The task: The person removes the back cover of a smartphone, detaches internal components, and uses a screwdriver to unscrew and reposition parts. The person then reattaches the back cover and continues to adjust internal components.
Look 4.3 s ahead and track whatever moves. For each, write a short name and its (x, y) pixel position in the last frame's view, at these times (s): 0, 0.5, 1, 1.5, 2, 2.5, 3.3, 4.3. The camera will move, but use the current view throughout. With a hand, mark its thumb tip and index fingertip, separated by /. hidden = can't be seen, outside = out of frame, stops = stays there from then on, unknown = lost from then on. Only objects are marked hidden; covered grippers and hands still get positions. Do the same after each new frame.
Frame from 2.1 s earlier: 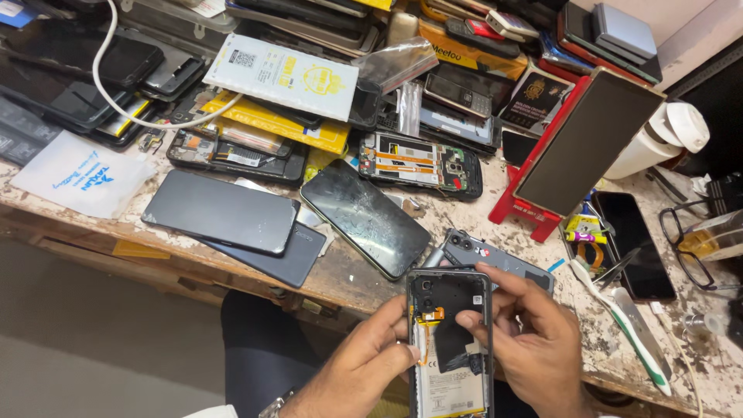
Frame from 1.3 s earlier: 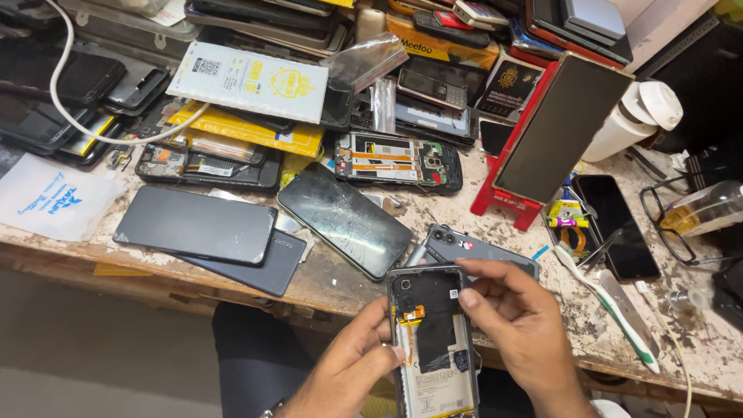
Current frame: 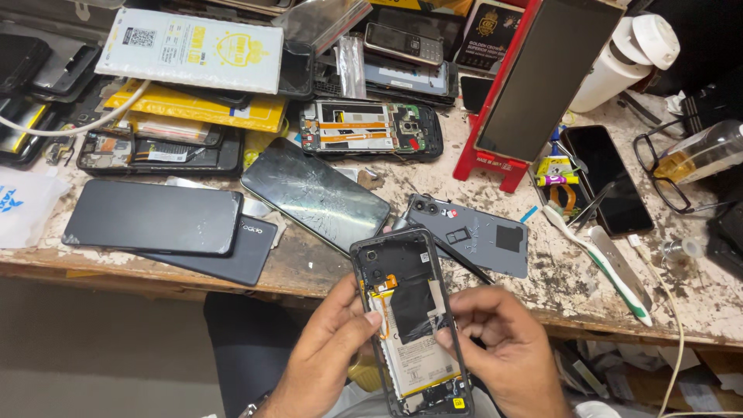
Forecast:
opened smartphone with exposed battery: (412, 326) (399, 312) (399, 310) (394, 308) (393, 309) (388, 304) (375, 288) (374, 291)
left hand: (373, 316)/(391, 271) (361, 310)/(372, 268) (364, 312)/(371, 269) (365, 312)/(364, 263) (365, 312)/(364, 262) (360, 311)/(354, 263) (343, 301)/(334, 254) (345, 307)/(331, 259)
right hand: (445, 337)/(455, 306) (461, 355)/(452, 323) (456, 346)/(453, 318) (451, 348)/(449, 316) (452, 341)/(450, 318) (445, 342)/(455, 311) (399, 379)/(449, 306) (412, 370)/(448, 291)

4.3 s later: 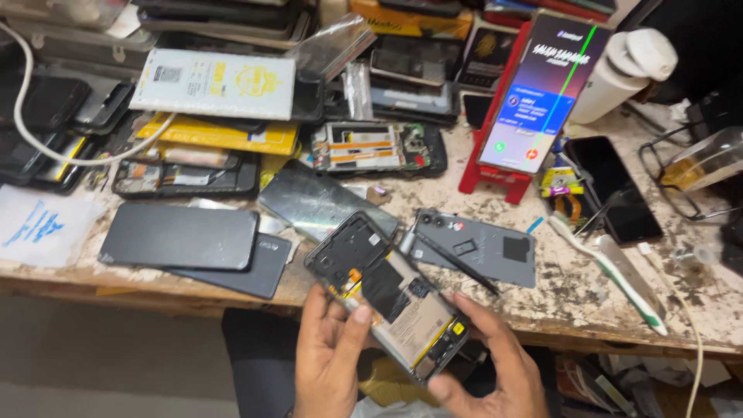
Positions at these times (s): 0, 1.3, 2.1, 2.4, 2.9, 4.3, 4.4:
opened smartphone with exposed battery: (389, 297) (401, 297) (400, 291) (407, 290) (417, 269) (426, 256) (428, 255)
left hand: (362, 313)/(347, 268) (377, 312)/(347, 273) (379, 307)/(353, 273) (384, 305)/(363, 273) (392, 291)/(373, 258) (407, 278)/(385, 248) (408, 276)/(385, 246)
right hand: (428, 374)/(460, 297) (447, 320)/(463, 294) (459, 308)/(466, 295) (468, 314)/(475, 308) (476, 294)/(493, 292) (466, 287)/(480, 285) (481, 279)/(496, 263)

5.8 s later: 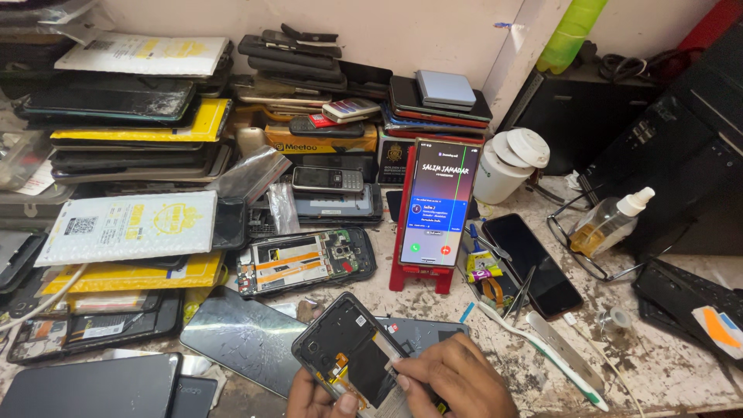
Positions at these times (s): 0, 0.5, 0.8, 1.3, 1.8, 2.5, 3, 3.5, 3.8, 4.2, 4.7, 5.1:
opened smartphone with exposed battery: (362, 363) (364, 362) (364, 368) (369, 383) (381, 395) outside outside outside outside outside (382, 415) (383, 405)
left hand: (350, 388)/(330, 354) (352, 388)/(331, 352) (350, 395)/(329, 349) (349, 395)/(337, 342) (350, 410)/(348, 355) outside/(359, 369) outside/(365, 384) (324, 375)/(362, 357) (320, 393)/(359, 365) (332, 398)/(355, 378) (334, 405)/(360, 390) (335, 410)/(366, 392)
right hand: (404, 380)/(403, 367) (403, 383)/(400, 371) (413, 389)/(400, 372) (413, 386)/(403, 374) (412, 356)/(399, 342) (408, 338)/(393, 337) (416, 347)/(408, 350) (419, 352)/(411, 349) (413, 346)/(405, 346) (411, 337)/(403, 337) (413, 328)/(404, 327) (419, 321)/(410, 319)

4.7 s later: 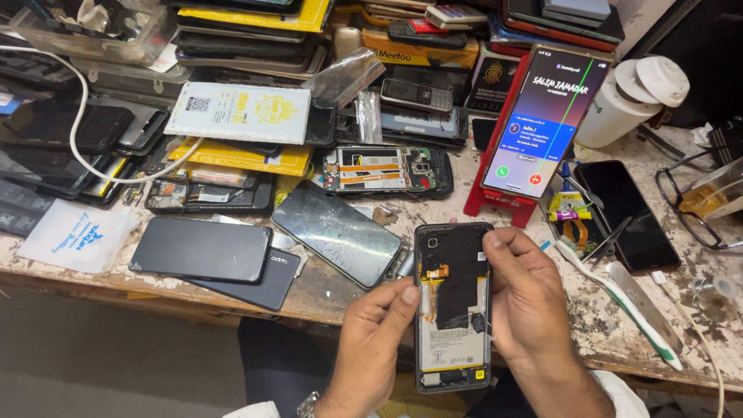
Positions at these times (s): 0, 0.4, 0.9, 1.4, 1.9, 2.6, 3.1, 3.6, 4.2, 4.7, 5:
opened smartphone with exposed battery: (453, 308) (454, 300) (458, 294) (461, 285) (473, 268) (444, 239) (435, 244) (400, 279) (403, 298) (412, 315) (415, 325)
left hand: (412, 288)/(434, 284) (411, 293)/(439, 287) (417, 301)/(440, 291) (420, 313)/(438, 303) (424, 330)/(440, 306) (407, 310)/(424, 288) (401, 315)/(415, 292) (390, 271)/(388, 236) (414, 285)/(392, 246) (425, 301)/(403, 261) (435, 316)/(409, 270)
right hand: (496, 240)/(486, 238) (503, 235)/(493, 232) (504, 231)/(494, 229) (515, 223)/(504, 219) (529, 208)/(512, 194) (474, 323)/(475, 302) (487, 310)/(476, 302) (468, 334)/(465, 324) (442, 311)/(441, 307) (431, 296)/(429, 275) (434, 291)/(434, 288)

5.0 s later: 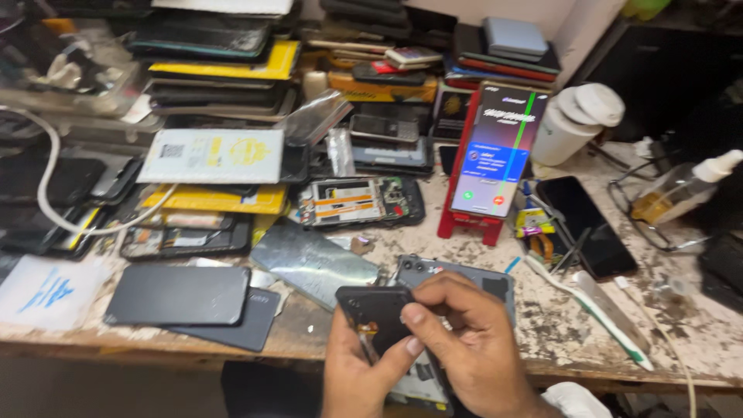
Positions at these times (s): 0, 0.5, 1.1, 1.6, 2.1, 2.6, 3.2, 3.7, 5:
opened smartphone with exposed battery: (397, 351) (386, 354) (374, 359) (360, 347) (420, 340) (444, 322) (455, 317) (459, 320) (462, 324)
left hand: (416, 340)/(388, 295) (398, 340)/(377, 294) (388, 351)/(371, 307) (375, 337)/(357, 298) (432, 318)/(415, 282) (461, 292)/(440, 266) (473, 311)/(435, 272) (421, 265)/(441, 286) (422, 257)/(443, 291)
right hand: (412, 315)/(413, 312) (440, 266)/(471, 204) (434, 216)/(527, 166) (455, 210)/(555, 161) outside/(526, 310) (511, 372)/(519, 311) (502, 257)/(491, 255) (514, 245)/(502, 246) (515, 256)/(507, 258)

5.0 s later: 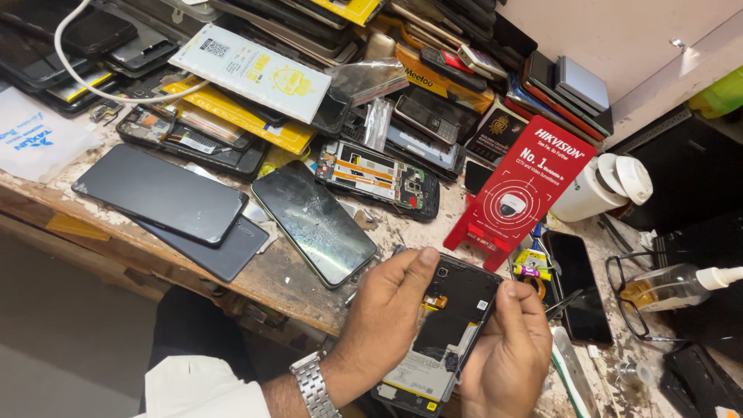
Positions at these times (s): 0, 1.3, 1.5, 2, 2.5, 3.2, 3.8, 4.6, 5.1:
opened smartphone with exposed battery: (439, 334) (485, 298) (485, 293) (472, 293) (463, 290) (434, 306) (426, 311) (411, 299) (413, 294)
left hand: (429, 252)/(434, 295) (440, 301)/(455, 313) (447, 296)/(445, 303) (441, 290)/(439, 300) (446, 267)/(442, 273) (433, 240)/(440, 263) (424, 241)/(432, 267) (397, 210)/(404, 252) (382, 199)/(411, 226)
right hand: (512, 289)/(503, 287) (564, 264)/(544, 250) (567, 259)/(544, 248) (547, 262)/(531, 253) (538, 257)/(521, 243) (512, 258)/(497, 239) (506, 261)/(494, 248) (475, 283)/(447, 263) (478, 303)/(441, 299)

